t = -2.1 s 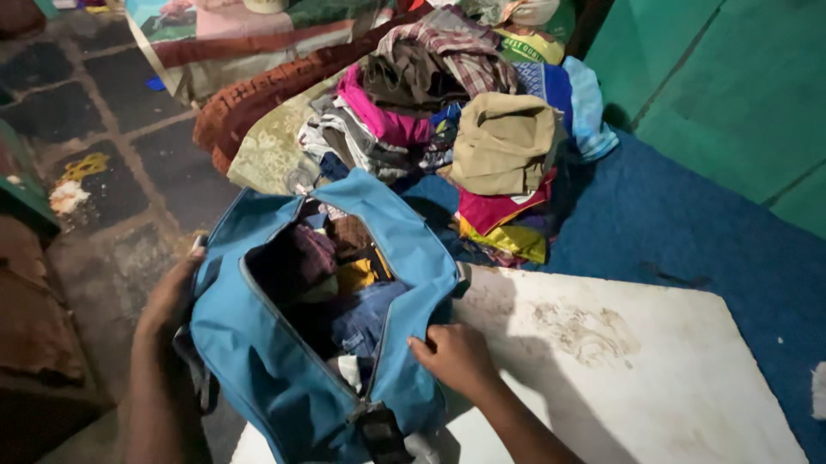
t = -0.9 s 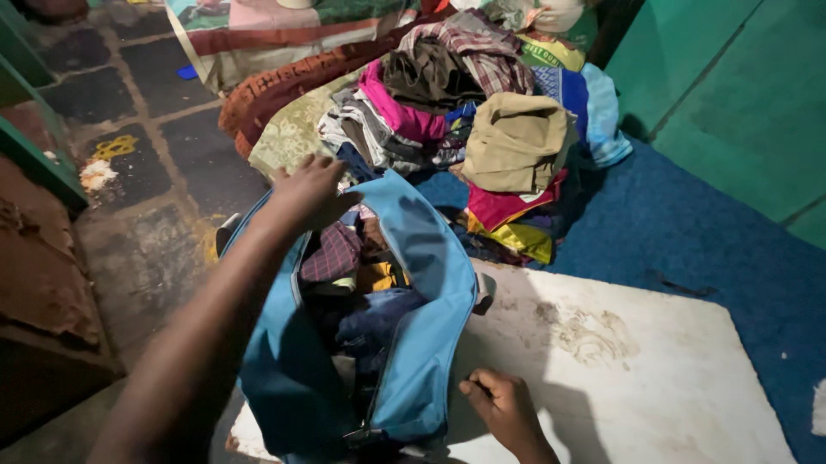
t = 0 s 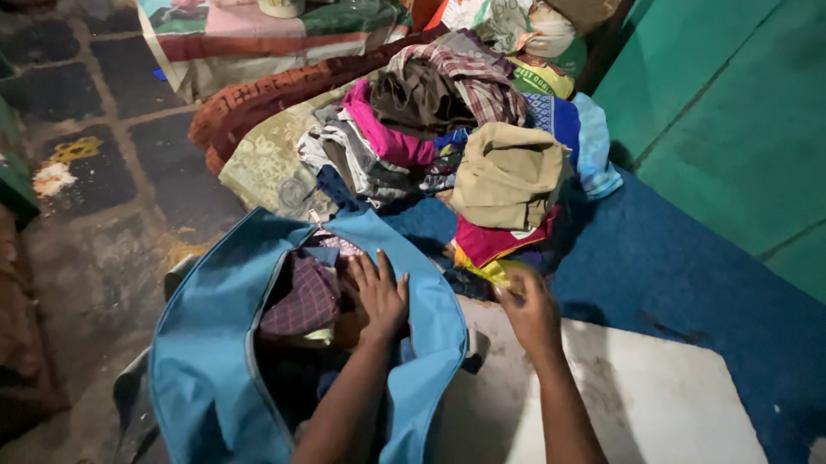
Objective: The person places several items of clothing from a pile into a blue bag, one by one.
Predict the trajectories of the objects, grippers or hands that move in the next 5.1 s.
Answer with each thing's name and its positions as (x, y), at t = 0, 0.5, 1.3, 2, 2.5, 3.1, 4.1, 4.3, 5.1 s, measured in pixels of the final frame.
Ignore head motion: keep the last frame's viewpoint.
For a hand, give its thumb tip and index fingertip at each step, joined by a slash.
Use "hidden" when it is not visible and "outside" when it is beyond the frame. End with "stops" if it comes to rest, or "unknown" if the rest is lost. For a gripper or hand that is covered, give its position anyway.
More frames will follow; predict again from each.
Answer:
blue duffel bag: (307, 342) (307, 342) (307, 342) (307, 342) (307, 342) (320, 369) (313, 374) (325, 355) (317, 332)
folded khaki garment: (508, 177) (510, 178) (515, 177) (535, 172) (584, 192) (564, 221) (415, 213) (312, 259) (324, 264)
left hand: (409, 273)/(380, 249) (406, 276)/(377, 250) (409, 277)/(380, 250) (411, 276)/(382, 250) (413, 279)/(384, 254) (306, 215)/(307, 215) (268, 199)/(261, 202) (281, 191)/(268, 187) (296, 202)/(288, 204)
right hand: (498, 289)/(512, 274) (459, 219)/(490, 173) (470, 225)/(501, 186) (528, 203)/(543, 177) (593, 229)/(604, 214) (576, 282)/(586, 262) (441, 285)/(447, 277) (339, 312)/(340, 282) (286, 270)/(290, 243)

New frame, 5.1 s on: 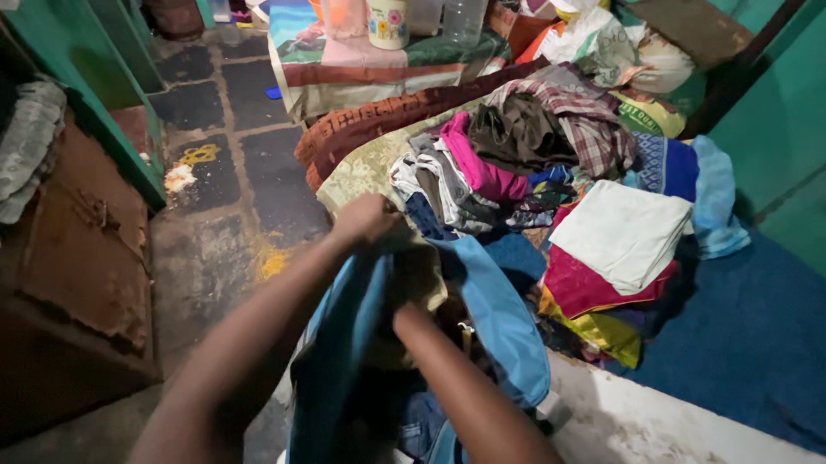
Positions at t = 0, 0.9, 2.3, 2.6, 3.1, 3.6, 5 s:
blue duffel bag: (416, 354) (427, 356) (426, 330) (424, 373) outside outside (411, 393)
folded khaki garment: (413, 281) (378, 278) stops
crimson and white clothes bundle: (616, 245) (616, 245) (638, 208) (544, 223) (443, 267) (400, 273) (365, 350)
left hand: (401, 220)/(391, 220) (392, 218)/(392, 233) (394, 233)/(384, 251) (385, 201)/(378, 209) (311, 212)/(373, 209) (361, 259)/(419, 254) (333, 306)/(353, 255)
right hand: (378, 282)/(384, 256) (460, 297)/(462, 265) (706, 207)/(695, 184) (638, 192)/(613, 160) (549, 196)/(511, 160) (450, 260)/(443, 243) (465, 316)/(457, 306)

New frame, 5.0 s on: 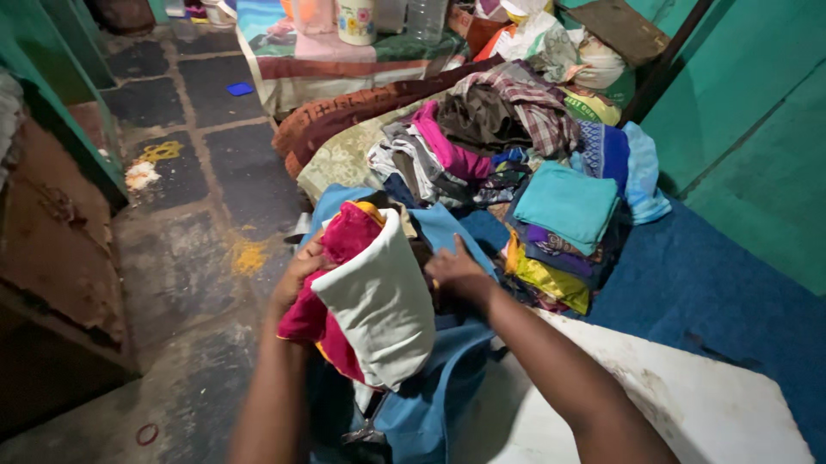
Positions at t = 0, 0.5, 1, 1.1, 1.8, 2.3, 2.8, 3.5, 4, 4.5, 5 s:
blue duffel bag: (400, 342) (400, 320) (394, 289) (392, 288) (390, 299) (392, 301) (375, 306) stops
crimson and white clothes bundle: (364, 296) (397, 284) (419, 248) (421, 244) (422, 246) (427, 255) (417, 242) (426, 249) stops
folded turquoise garment: (567, 205) (567, 205) (567, 205) (567, 205) (567, 205) (567, 205) (567, 205) (565, 200) (582, 178) (688, 275) (588, 391)
left hand: (332, 262)/(346, 219) (372, 252)/(382, 224) (415, 213)/(407, 198) (413, 205)/(401, 195) (434, 288)/(437, 273) (444, 264)/(436, 259) (449, 267)/(453, 234) (446, 273)/(448, 249) (449, 275)/(451, 246) (447, 270)/(447, 244) (463, 263)/(471, 250)
right hand: (439, 280)/(432, 272) (467, 214)/(461, 217) (474, 211)/(468, 211) (476, 213)/(470, 213) (471, 216)/(465, 218) (469, 217)/(465, 219) (498, 217)/(493, 203) (512, 228)/(545, 199) (580, 192)/(592, 190) (750, 281)/(739, 274) (673, 409)/(686, 405)

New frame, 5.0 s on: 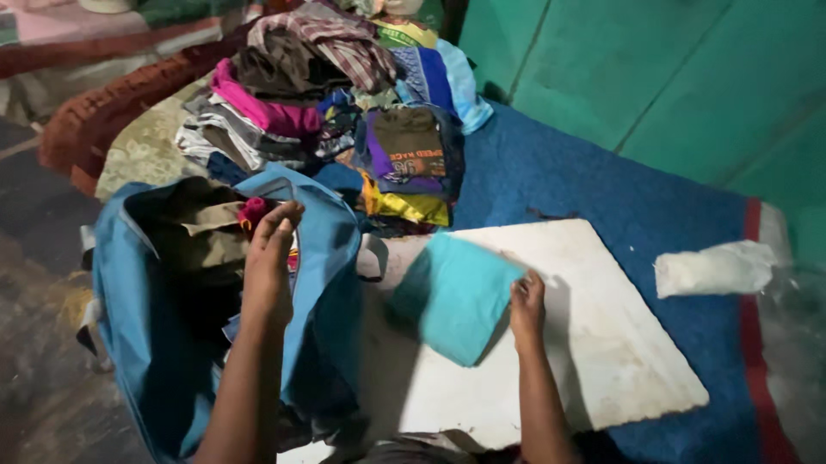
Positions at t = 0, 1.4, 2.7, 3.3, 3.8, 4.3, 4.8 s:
folded turquoise garment: (457, 296) (460, 314) (464, 336) (470, 337) (363, 241) (245, 273) (198, 223)
left hand: (286, 226)/(294, 210) (412, 340)/(425, 360) (412, 331)/(428, 337) (442, 331)/(442, 335) (338, 252)/(299, 217) (237, 297)/(227, 289) (197, 232)/(177, 218)
right hand: (519, 282)/(529, 275) (520, 293)/(516, 295) (475, 329)/(472, 303) (462, 329)/(464, 309) (480, 327)/(483, 309) (451, 347)/(454, 322) (451, 345)/(454, 321)

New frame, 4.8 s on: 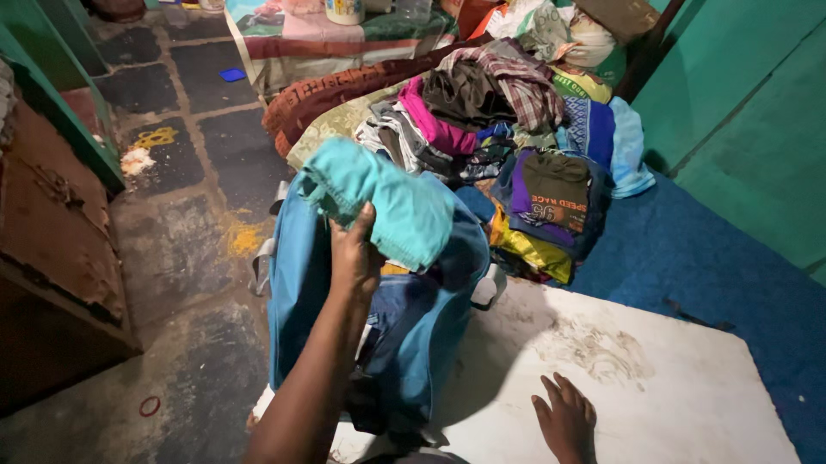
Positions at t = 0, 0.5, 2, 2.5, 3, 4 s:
blue duffel bag: (374, 307) (374, 307) (375, 304) (383, 295) (384, 284) (373, 279)
folded turquoise garment: (378, 204) (375, 230) (367, 231) (374, 240) (389, 257) (395, 233)
left hand: (370, 210)/(356, 194) (385, 263)/(387, 260) (371, 259)/(373, 255) (404, 299)/(396, 294) (394, 207)/(390, 206) (395, 199)/(394, 191)
right hand: (534, 399)/(545, 377) (549, 360)/(551, 347) (435, 233)/(441, 215) (441, 207)/(441, 206) (438, 189)/(451, 191) (424, 181)/(436, 181)

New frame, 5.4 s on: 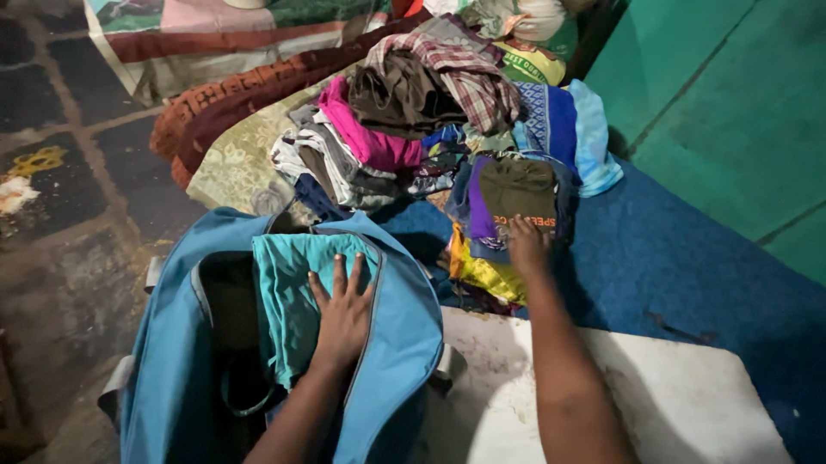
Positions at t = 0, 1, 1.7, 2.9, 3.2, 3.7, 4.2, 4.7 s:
olive Speed Race T-shirt: (519, 196) (258, 167) (286, 321) (291, 316) (291, 316) hidden hidden hidden
purple garment with patterned trim: (483, 206) (483, 206) (483, 206) (526, 223) (456, 210) (289, 333) (295, 340) (297, 343)
folded blue denim garment: (565, 206) (565, 206) (565, 206) (565, 206) (565, 206) (565, 206) (506, 210) (511, 211)
left hand: (368, 301)/(374, 277) (199, 215)/(219, 205) (319, 287)/(303, 253) (318, 282)/(301, 251) (251, 215)/(256, 209) (310, 308)/(298, 272) (308, 301)/(300, 266) (307, 306)/(304, 268)
right hand: (506, 238)/(511, 213) (290, 199)/(277, 178) (496, 228)/(503, 219) (612, 189)/(603, 180) (438, 218)/(477, 192) (403, 281)/(404, 267) (460, 243)/(490, 219) (510, 205)/(518, 207)

